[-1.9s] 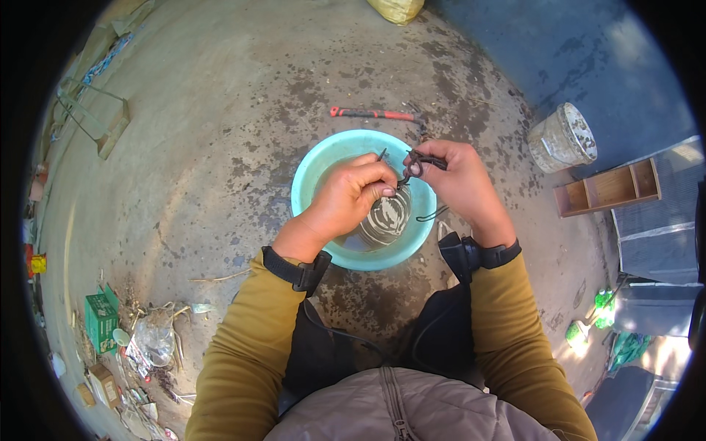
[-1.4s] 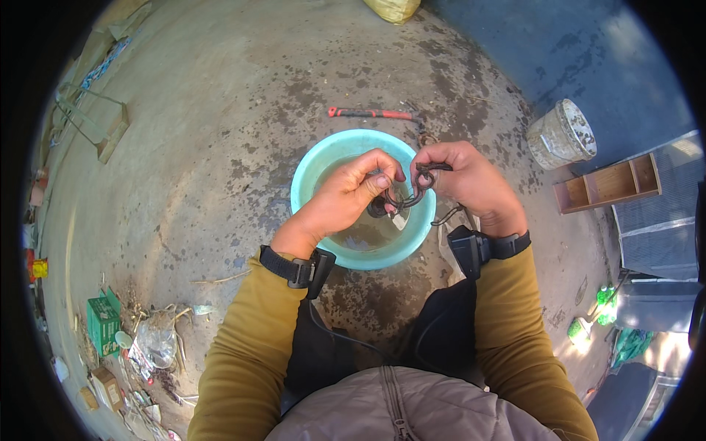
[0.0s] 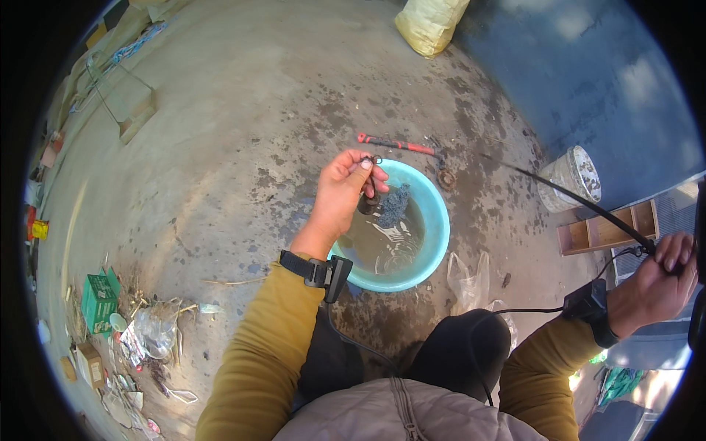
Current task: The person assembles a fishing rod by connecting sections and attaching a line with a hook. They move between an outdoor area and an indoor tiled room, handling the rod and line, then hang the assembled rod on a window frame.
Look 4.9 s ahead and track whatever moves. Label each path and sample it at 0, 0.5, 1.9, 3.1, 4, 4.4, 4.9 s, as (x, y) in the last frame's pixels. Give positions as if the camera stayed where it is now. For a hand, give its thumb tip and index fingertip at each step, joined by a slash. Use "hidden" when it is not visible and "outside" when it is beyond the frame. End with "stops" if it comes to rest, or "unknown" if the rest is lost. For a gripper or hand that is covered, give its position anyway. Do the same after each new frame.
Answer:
long dark steelyard rod with metal hooks: (579, 200) (469, 162) (360, 170) (347, 172) (338, 175) (273, 180) (262, 189)
small dark metal counterweight: (370, 204) hidden hidden (349, 200) (329, 210) (296, 218) (312, 215)
left hand: (370, 160)/(373, 161) (290, 144)/(298, 145) (368, 170)/(377, 167) (315, 145)/(350, 164) (325, 158)/(333, 176) (309, 169)/(312, 194) (324, 172)/(325, 184)
right hand: (699, 252)/(694, 249) (643, 231)/(639, 241) (516, 187)/(512, 190) (493, 185)/(488, 187) (466, 173)/(460, 169) (412, 216)/(408, 223) (370, 190)/(365, 197)

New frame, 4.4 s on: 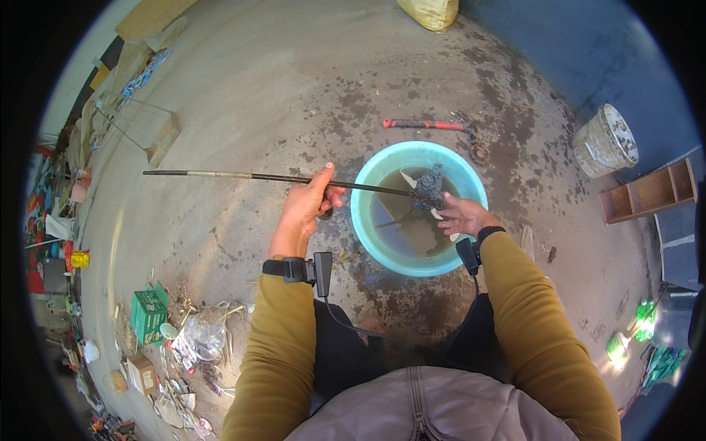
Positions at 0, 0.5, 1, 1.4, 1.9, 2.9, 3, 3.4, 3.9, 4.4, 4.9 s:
long dark steelyard rod with metal hooks: (298, 180) (289, 190) (323, 183) (309, 177) (313, 209) hidden hidden hidden hidden hidden hidden
small dark metal counterweight: (325, 213) (341, 208) (357, 202) (371, 198) (345, 213) hidden hidden hidden hidden hidden hidden
gray steel wool scrubber: (429, 187) (429, 187) (429, 187) (429, 187) (429, 187) outside hidden (567, 46) hidden hidden hidden
left hand: (331, 163)/(339, 187) (348, 164)/(351, 175) (386, 171)/(390, 170) (370, 154)/(378, 168) (304, 190)/(329, 205) unknown
right hand: (448, 196)/(446, 204) (397, 175)/(393, 183) (356, 181)/(351, 173) (445, 156)/(444, 143) (517, 191)/(516, 174) (529, 185)/(549, 98) (513, 125)/(531, 35) (593, 68)/(580, 28) unknown

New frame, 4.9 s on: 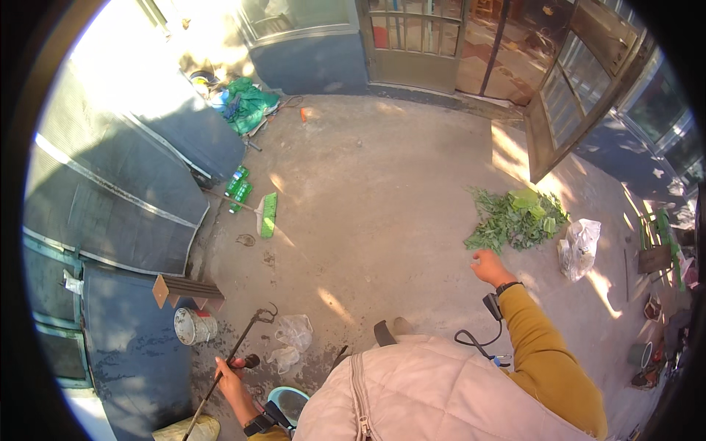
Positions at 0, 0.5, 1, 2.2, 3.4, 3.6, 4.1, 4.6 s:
long dark steelyard rod with metal hooks: (223, 369) (295, 159) (403, 60) (499, 17) outside outside outside outside
small dark metal counterweight: (250, 361) (321, 170) (429, 72) hidden outside outside outside outside
mesh door curtain with gold flowers: (499, 46) (499, 46) (499, 46) (553, 47) outside stops
left hand: (218, 356)/(234, 360) (303, 149)/(307, 162) (426, 62)/(422, 68) (511, 19)/(507, 22) outside outside outside outside
right hand: (471, 266)/(474, 258) (503, 335)/(507, 335) (521, 260)/(521, 258) (545, 7)/(547, 7) outside outside outside outside

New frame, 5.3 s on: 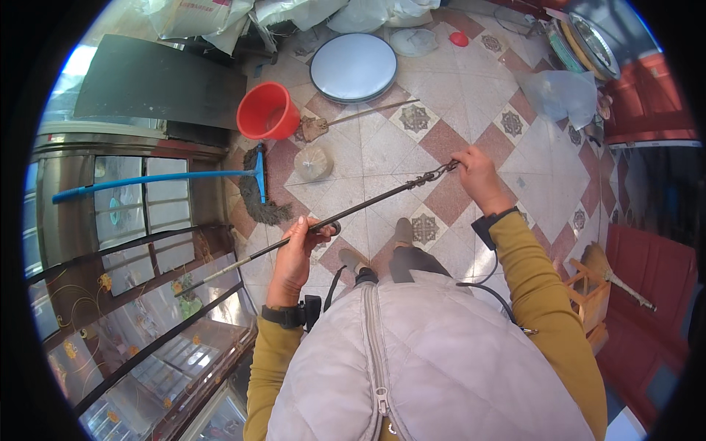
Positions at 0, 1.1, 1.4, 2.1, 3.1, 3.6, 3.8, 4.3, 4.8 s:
long dark steelyard rod with metal hooks: (311, 228) (285, 244) (281, 251) (260, 252) (321, 206) (319, 209) (318, 210) stops
small dark metal counterweight: (333, 228) (301, 247) (298, 246) (256, 245) (314, 206) (312, 207) (313, 209) stops
left hand: (299, 216)/(320, 225) (284, 238)/(297, 242) (277, 245)/(287, 249) (251, 249)/(257, 250) (311, 215)/(318, 211) (310, 216)/(315, 213) (310, 218)/(314, 216) stops
right hand: (462, 160)/(453, 154) (426, 175)/(419, 172) (413, 169)/(408, 166) (333, 173)/(330, 171) (323, 148)/(323, 147) (321, 152)/(321, 151) (318, 154)/(318, 153) stops

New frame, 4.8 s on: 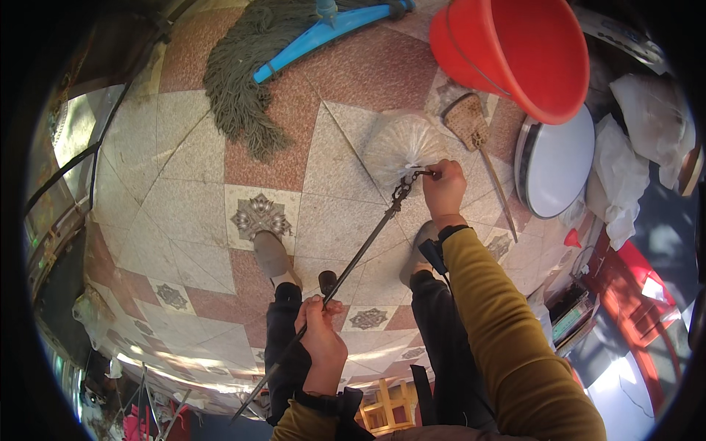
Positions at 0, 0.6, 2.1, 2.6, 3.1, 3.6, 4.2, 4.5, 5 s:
long dark steelyard rod with metal hooks: (334, 288) (331, 288) (342, 329) (373, 424) hidden hidden hidden hidden hidden
small dark metal counterweight: (328, 282) (324, 281) (332, 299) (382, 351) hidden hidden hidden hidden hidden
knotted clear plastic bag of grain: (405, 151) (405, 151) (405, 151) (389, 169) (300, 344) outside (284, 400) outside (226, 417)
left hand: (315, 299)/(322, 301) (314, 298)/(321, 304) (333, 330)/(340, 337) (414, 373)/(391, 384) unknown
right hand: (428, 170)/(432, 168) (422, 169)/(425, 167) (436, 190)/(435, 180) (489, 285)/(485, 277) (394, 406)/(389, 379) outside outside outside outside

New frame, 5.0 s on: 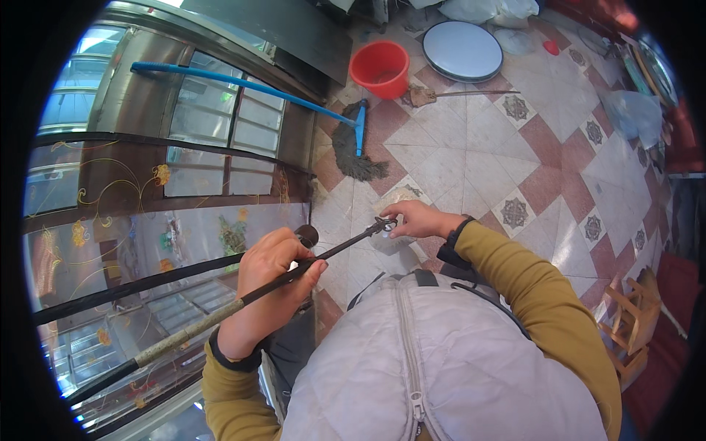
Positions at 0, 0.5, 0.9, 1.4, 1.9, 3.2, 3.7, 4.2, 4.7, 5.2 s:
long dark steelyard rod with metal hooks: (270, 287) (240, 307) (239, 309) (225, 255) (279, 194) (371, 167) (386, 168) (416, 172) (431, 171) (417, 176)
small dark metal counterweight: (307, 236) (265, 271) (266, 288) (258, 261) (310, 211) (367, 205) (376, 204) (385, 202) hidden hidden
knotted clear plastic bag of grain: (397, 224) (371, 219) (392, 206) (443, 154) (510, 160) (556, 184) (570, 190) (568, 204) stops
left hand: (319, 267)/(305, 263) (275, 286)/(264, 281) (264, 297)/(253, 288) (231, 256)/(229, 237) (300, 189)/(289, 170) (376, 175)/(362, 156) (362, 176)/(347, 158) (393, 178)/(371, 151) (432, 170)/(396, 144) (414, 166)/(412, 152)
right hand: (392, 229)/(389, 221) (356, 197)/(361, 200) (338, 171)/(340, 181) (361, 67)/(372, 90) (558, 7)/(566, 42) (674, 117)/(668, 136) (676, 131)/(671, 148) (682, 150)/(676, 167) (680, 155)/(677, 175) (666, 153)/(662, 172)

